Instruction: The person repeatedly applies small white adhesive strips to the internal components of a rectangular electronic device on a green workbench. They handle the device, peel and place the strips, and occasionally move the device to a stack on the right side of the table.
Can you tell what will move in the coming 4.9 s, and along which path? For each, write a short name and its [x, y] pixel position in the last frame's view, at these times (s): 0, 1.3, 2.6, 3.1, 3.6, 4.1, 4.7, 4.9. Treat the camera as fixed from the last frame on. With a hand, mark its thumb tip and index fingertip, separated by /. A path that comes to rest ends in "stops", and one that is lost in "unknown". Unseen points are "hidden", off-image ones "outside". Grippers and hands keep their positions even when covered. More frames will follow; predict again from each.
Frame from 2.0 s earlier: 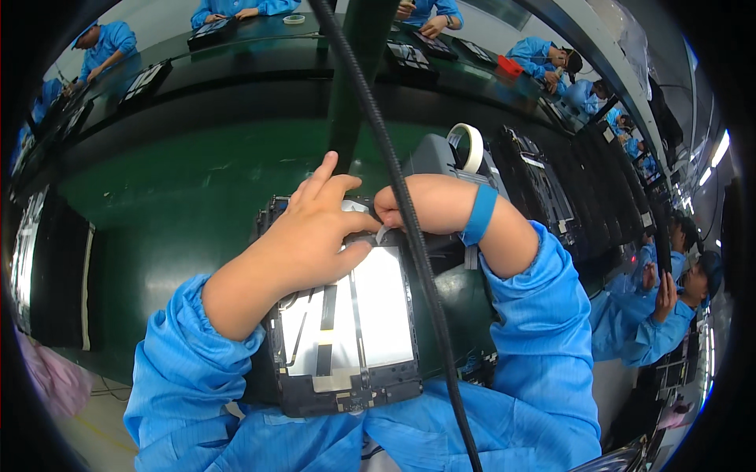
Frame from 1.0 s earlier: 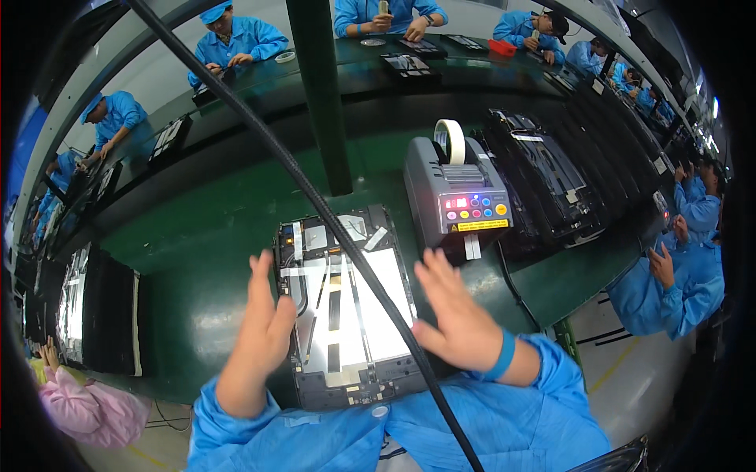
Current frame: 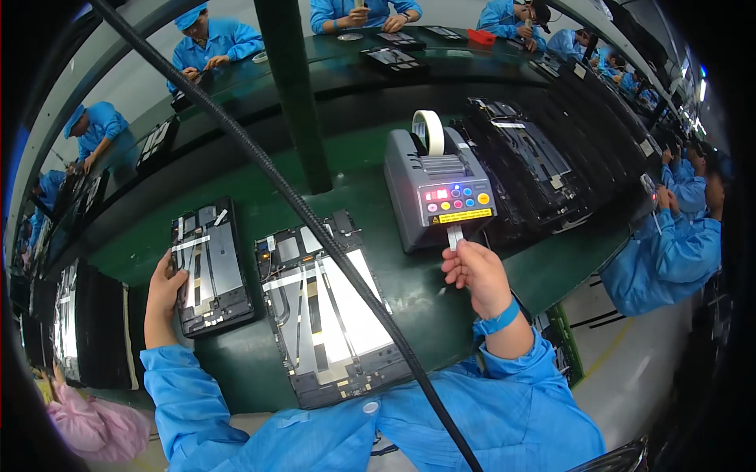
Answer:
small white tape strip: [452, 237] [282, 288] [277, 263] hidden hidden hidden [275, 247] [263, 256]
small white tape strip: [459, 236] [319, 280] [261, 242] [250, 254] [242, 249] [266, 210] [268, 201] [293, 214]
left hand: [183, 276]/[174, 252] [288, 309]/[276, 280] [266, 287]/[281, 267] [264, 290]/[279, 267] [265, 290]/[278, 267] [269, 289]/[283, 269] [263, 285]/[272, 265] [283, 315]/[271, 296]
right hand: [458, 242]/[448, 252] [309, 290]/[292, 269] [292, 250]/[265, 237] [285, 257]/[262, 248] [277, 257]/[247, 243] [287, 244]/[279, 223] [282, 236]/[283, 220] [297, 308]/[301, 304]

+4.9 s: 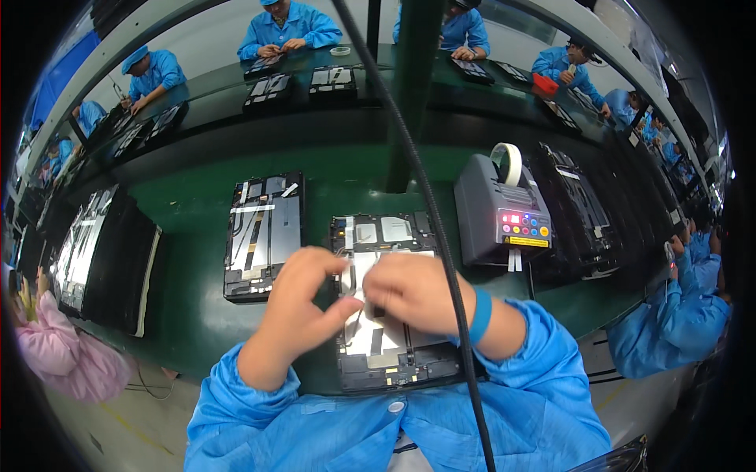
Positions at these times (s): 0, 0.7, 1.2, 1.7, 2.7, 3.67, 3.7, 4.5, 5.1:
black and silver tablet assembly: [393, 300] [374, 301] [370, 309] [366, 319] stops
small white tape strip: [376, 204] [462, 278] [434, 287] [453, 259] [404, 204] [402, 258] [401, 259] [396, 255] [395, 255]
left hand: [352, 296]/[347, 274] [357, 267]/[346, 240] [351, 273]/[346, 246] [401, 281]/[413, 254] [379, 289]/[395, 260] [376, 277]/[388, 254] [375, 275]/[387, 253] [387, 258]/[383, 250] [392, 259]/[374, 250]
right hand: [371, 291]/[372, 289] [457, 309]/[456, 288] [404, 365]/[427, 294] [434, 323]/[446, 271] [401, 244]/[397, 215] [408, 249]/[410, 243] [406, 251]/[409, 247] [400, 254]/[405, 252] [400, 253]/[412, 245]

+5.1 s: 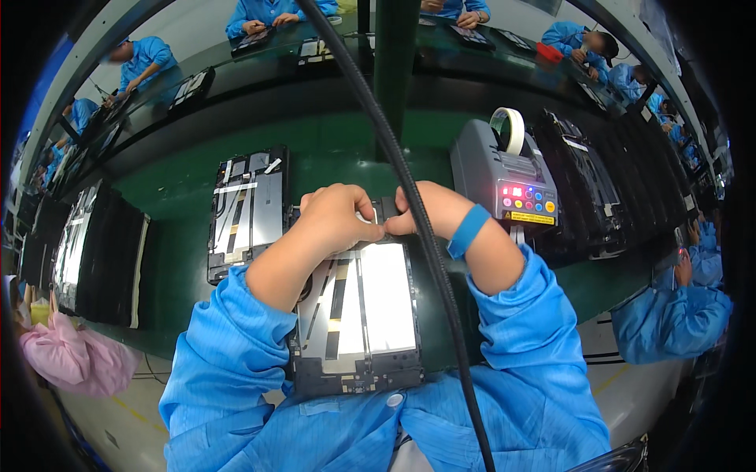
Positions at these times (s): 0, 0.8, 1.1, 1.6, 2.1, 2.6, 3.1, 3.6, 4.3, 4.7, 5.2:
black and silver tablet assembly: [354, 297] [354, 297] [297, 263] [244, 209] [243, 209] [239, 212] [239, 212] [239, 212] [239, 212] [242, 205] [238, 201]
black and silver tablet assembly: hidden hidden [349, 310] [349, 310] [349, 310] [349, 310] [366, 297] [378, 311] [372, 301] stops
small white tape strip: [306, 222] [306, 222] [243, 170] [223, 161] [220, 164] [215, 167] [215, 167] [215, 167] [215, 167] [216, 163] [217, 157]
small white tape strip: [384, 230] [385, 226] [340, 170] [272, 151] [272, 156] [267, 158] [267, 158] [267, 158] [267, 158] [270, 155] [264, 148]
small white tape strip: [512, 238] [512, 238] [512, 238] [512, 238] [512, 238] [512, 238] [508, 236] [472, 267] [383, 329] [403, 310] [434, 269]
small white tape strip: [520, 238] [520, 238] [520, 238] [520, 238] [520, 238] [520, 238] [517, 238] [484, 263] [402, 315] [418, 277] [462, 260]
left hand: [380, 235]/[361, 225] [315, 320]/[281, 262] [214, 340]/[224, 240] [177, 211]/[210, 192] [187, 208]/[214, 196] [270, 314]/[257, 274] [318, 323]/[301, 278] [350, 359]/[346, 324] [374, 332]/[376, 308] [261, 293]/[267, 238] [242, 273]/[258, 220]
right hand: [389, 228]/[404, 218] [395, 296]/[410, 248] [351, 287]/[366, 210] [279, 216]/[301, 171] [277, 224]/[299, 176] [362, 301]/[362, 242] [506, 245]/[498, 246] [439, 312]/[432, 314] [391, 326]/[395, 310] [403, 295]/[406, 291] [441, 284]/[442, 275]

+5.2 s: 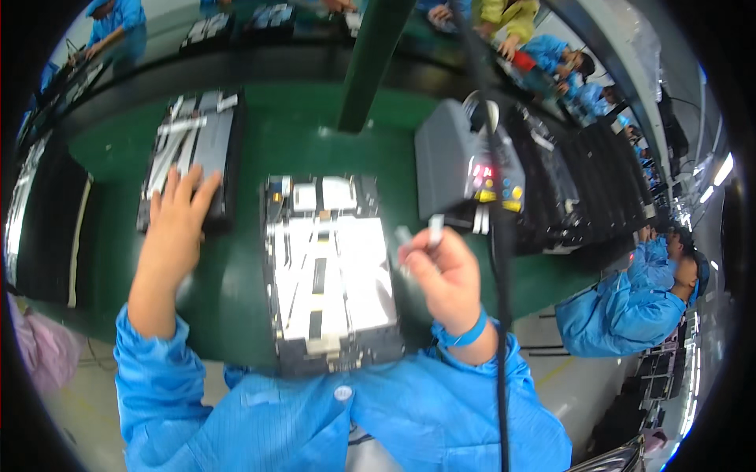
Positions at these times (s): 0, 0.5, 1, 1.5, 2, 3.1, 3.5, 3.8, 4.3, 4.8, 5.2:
small white tape strip: [404, 237] [420, 253] [407, 253] [403, 255] [403, 256] [405, 256] [403, 264] [403, 263] [402, 262] [407, 263] [411, 264]
small white tape strip: [436, 229] [443, 261] [428, 265] [424, 266] [425, 268] [426, 266] [425, 275] [425, 271] [422, 270] [428, 272] [434, 274]
left hand: [188, 238]/[211, 178] [231, 260]/[242, 222] [269, 276]/[259, 240] [269, 274]/[263, 239] [268, 273]/[266, 238] unknown
right hand: [406, 257]/[406, 248] [406, 296]/[418, 257] [392, 307]/[406, 256] [389, 310]/[407, 257] [388, 312]/[409, 259] [380, 304]/[398, 260] [382, 314]/[399, 268] [381, 311]/[396, 267] [374, 301]/[390, 264] [374, 302]/[390, 264] [384, 313]/[405, 267]

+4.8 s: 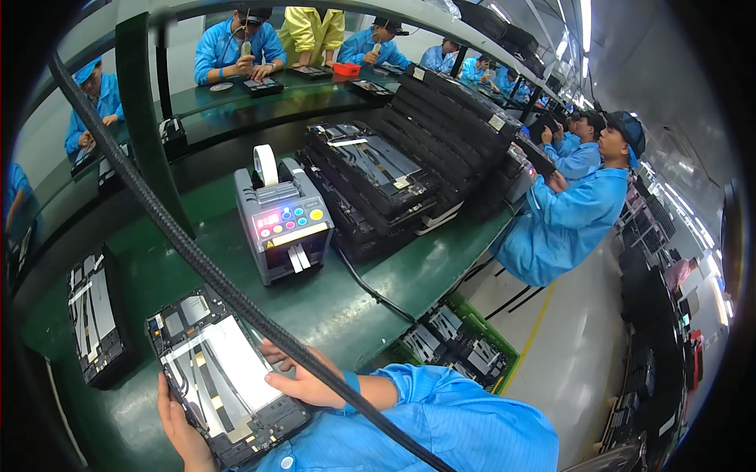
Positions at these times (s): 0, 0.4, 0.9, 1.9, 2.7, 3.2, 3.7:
small white tape strip: [267, 333] [273, 331] [151, 321] [152, 308] [155, 313] [155, 315] [156, 302]
small white tape strip: [288, 331] [296, 329] [164, 314] [154, 293] [155, 295] [156, 298] [161, 286]
left hand: [170, 401]/[163, 373] [187, 402]/[174, 376] [171, 363]/[168, 355] [176, 367]/[171, 362] [177, 369]/[170, 349] stops
right hand: [268, 378]/[265, 339] [282, 382]/[277, 335] [189, 357]/[163, 322] [175, 331]/[162, 309] [177, 334]/[166, 311] [177, 334]/[166, 313] [176, 326]/[165, 303]

